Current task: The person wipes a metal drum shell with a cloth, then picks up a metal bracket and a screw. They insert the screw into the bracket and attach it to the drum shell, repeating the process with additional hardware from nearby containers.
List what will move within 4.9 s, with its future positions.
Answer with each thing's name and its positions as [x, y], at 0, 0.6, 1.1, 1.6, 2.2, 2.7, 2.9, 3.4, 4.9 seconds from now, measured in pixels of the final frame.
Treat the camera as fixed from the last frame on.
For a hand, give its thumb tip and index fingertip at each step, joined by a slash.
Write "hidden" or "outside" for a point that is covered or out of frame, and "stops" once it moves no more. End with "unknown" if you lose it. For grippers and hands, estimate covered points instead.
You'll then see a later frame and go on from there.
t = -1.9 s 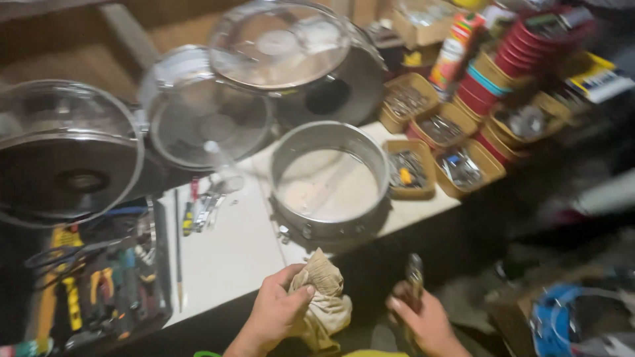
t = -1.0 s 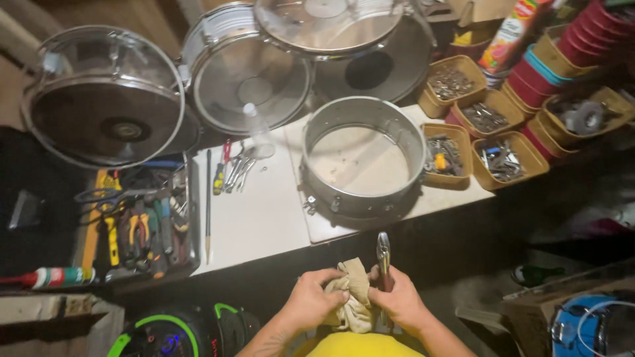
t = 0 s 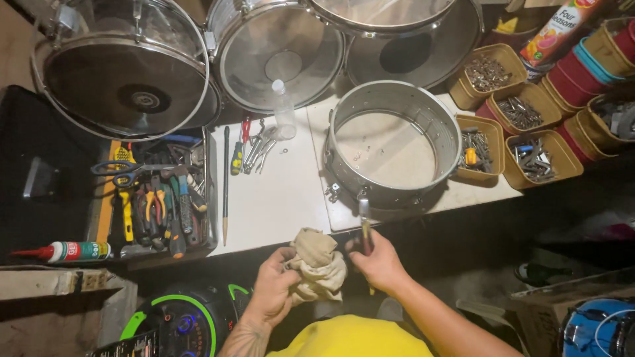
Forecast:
beige cloth rag: [317, 265] [300, 305] [288, 288] [315, 278] [323, 300] [297, 303] [291, 309] [291, 321] [315, 216]
red-handled pliers: [366, 234] [286, 216] [239, 205] stops
chrome metal bracket: hidden hidden hidden hidden hidden [323, 272] [327, 246] [262, 209] [262, 209]
left hand: [302, 278]/[299, 256] [285, 322]/[287, 305] [272, 288]/[271, 271] [306, 270]/[302, 254] [307, 289]/[310, 275] [266, 302]/[269, 292] [265, 309]/[266, 302] [283, 327]/[283, 324] [315, 181]/[309, 160]
right hand: [351, 252]/[356, 249] [283, 231]/[290, 226] [310, 281]/[306, 285] [333, 275]/[326, 266] [327, 285]/[330, 291] [333, 276]/[335, 280] [331, 251]/[332, 252] [288, 242]/[288, 254] [322, 255]/[315, 237]

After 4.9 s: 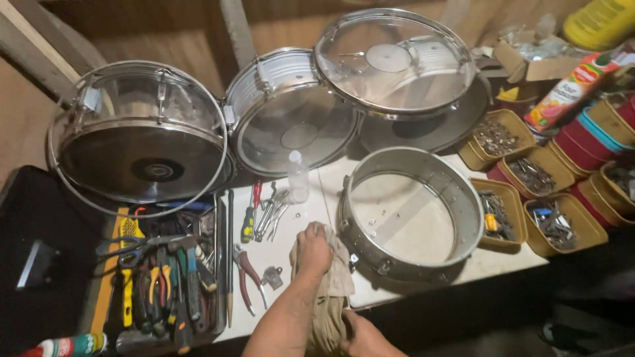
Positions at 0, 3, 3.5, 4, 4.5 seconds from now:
left hand: [328, 245]/[322, 224] outside [327, 329]/[323, 333] [268, 276]/[263, 266] [280, 272]/[279, 260]
right hand: [341, 338]/[331, 314] outside [528, 314]/[530, 312] [469, 308]/[472, 309] [469, 296]/[472, 296]

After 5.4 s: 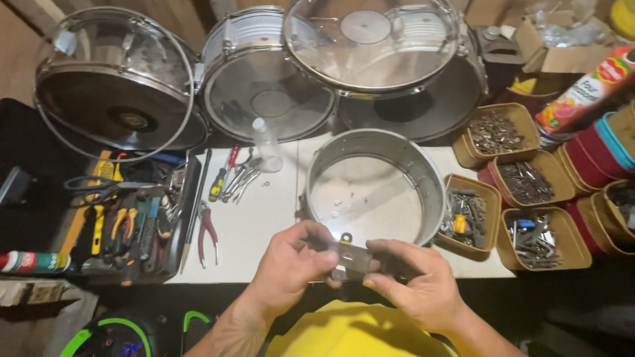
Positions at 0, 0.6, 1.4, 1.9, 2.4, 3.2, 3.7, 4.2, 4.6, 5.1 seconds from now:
red-handled pliers: [206, 231] [206, 231] [206, 231] [206, 231] [206, 231] [206, 231] [213, 226] [233, 225] [257, 223] hidden
chrome metal bracket: [349, 259] [372, 284] [372, 279] [379, 274] [363, 246] [358, 263] [371, 262] [430, 282] [475, 292] [551, 327]
left hand: [338, 259]/[333, 246] [349, 282]/[357, 282] [360, 297]/[359, 288] [363, 292]/[360, 286] [366, 265]/[367, 257] [245, 229]/[235, 221] [225, 259]/[226, 249] unknown
right hand: [367, 281]/[370, 247] [392, 302]/[400, 297] [380, 300]/[375, 279] [379, 297]/[401, 280] [371, 272]/[368, 266] [372, 257]/[369, 251] [382, 269]/[381, 258] [435, 290]/[437, 280] [481, 301]/[485, 290] [560, 341]/[566, 329]

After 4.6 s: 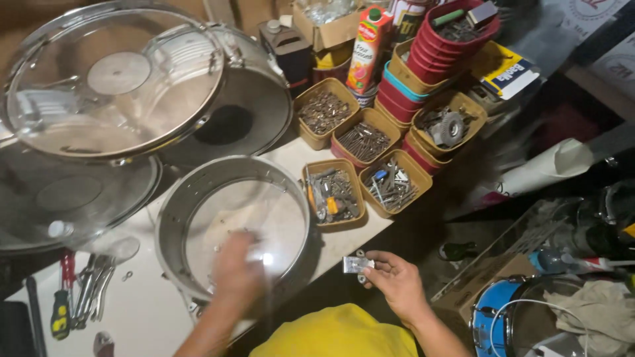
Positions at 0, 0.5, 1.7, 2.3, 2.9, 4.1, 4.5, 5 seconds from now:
chrome metal bracket: [358, 266] [426, 251] [460, 195] [454, 196] [459, 198] [453, 205] [448, 204] [447, 204]
small screwdriver with tan handle: [311, 194] hidden hidden [459, 181] [463, 186] [452, 202] hidden hidden
left hand: [266, 257]/[256, 245] [324, 185]/[322, 183] [344, 175]/[348, 159] [455, 202]/[450, 199] [457, 206]/[449, 207] [440, 219]/[443, 219] [431, 227]/[431, 226] [434, 222]/[434, 225]
right hand: [365, 270]/[366, 257] [435, 259]/[436, 246] [470, 209]/[475, 191] [460, 212]/[470, 196] [464, 214]/[475, 200] [455, 221]/[461, 214] [451, 223]/[453, 220] [453, 225]/[453, 219]

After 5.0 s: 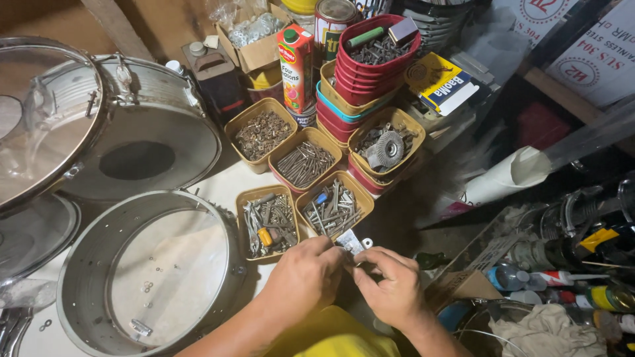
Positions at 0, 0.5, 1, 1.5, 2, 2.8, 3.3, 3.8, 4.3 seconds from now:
chrome metal bracket: [351, 243] [351, 244] [353, 241] [345, 244] [344, 246] [346, 249] [347, 254] [371, 296] [397, 296]
left hand: [337, 264]/[336, 267] [335, 267]/[335, 270] [339, 265]/[340, 262] [328, 262]/[333, 255] [328, 264]/[333, 259] [341, 259]/[329, 250] [344, 260]/[344, 256] [360, 303]/[349, 297] [351, 238]/[341, 250]
right hand: [356, 266]/[356, 260] [355, 266]/[357, 264] [352, 263]/[357, 261] [344, 268]/[349, 265] [344, 269]/[347, 266] [343, 274]/[349, 273] [348, 276]/[348, 273] [370, 313]/[370, 305] [394, 310]/[400, 308]

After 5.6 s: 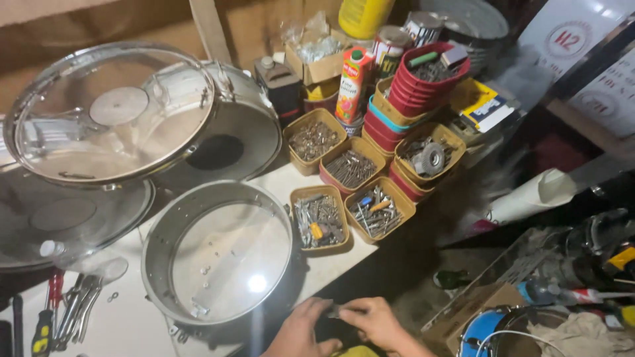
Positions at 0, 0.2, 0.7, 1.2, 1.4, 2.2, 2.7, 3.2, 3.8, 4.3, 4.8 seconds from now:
chrome metal bracket: [333, 311] [319, 303] [266, 277] [250, 262] [245, 262] [253, 259] stops
bunch of small steel wrenches: [304, 216] [304, 216] [304, 216] [304, 216] [304, 216] [304, 216] [304, 216] [306, 211] [353, 197] [354, 200] [390, 198]
left hand: [339, 344]/[333, 303] [324, 315]/[323, 301] [275, 281]/[274, 279] [255, 262]/[252, 263] [251, 261]/[245, 268] [261, 258]/[263, 262] [257, 261]/[260, 266] [256, 260]/[260, 269] [257, 258]/[261, 269] [261, 256]/[264, 266] [257, 259]/[259, 264]
right hand: [341, 312]/[340, 312] [324, 301]/[323, 307] [312, 225]/[325, 209] [322, 229]/[317, 210] [328, 224]/[319, 204] [352, 214]/[350, 197] [296, 217]/[312, 193] [310, 206]/[321, 194] [352, 180]/[347, 184] [374, 218]/[369, 213] [321, 222]/[321, 215]

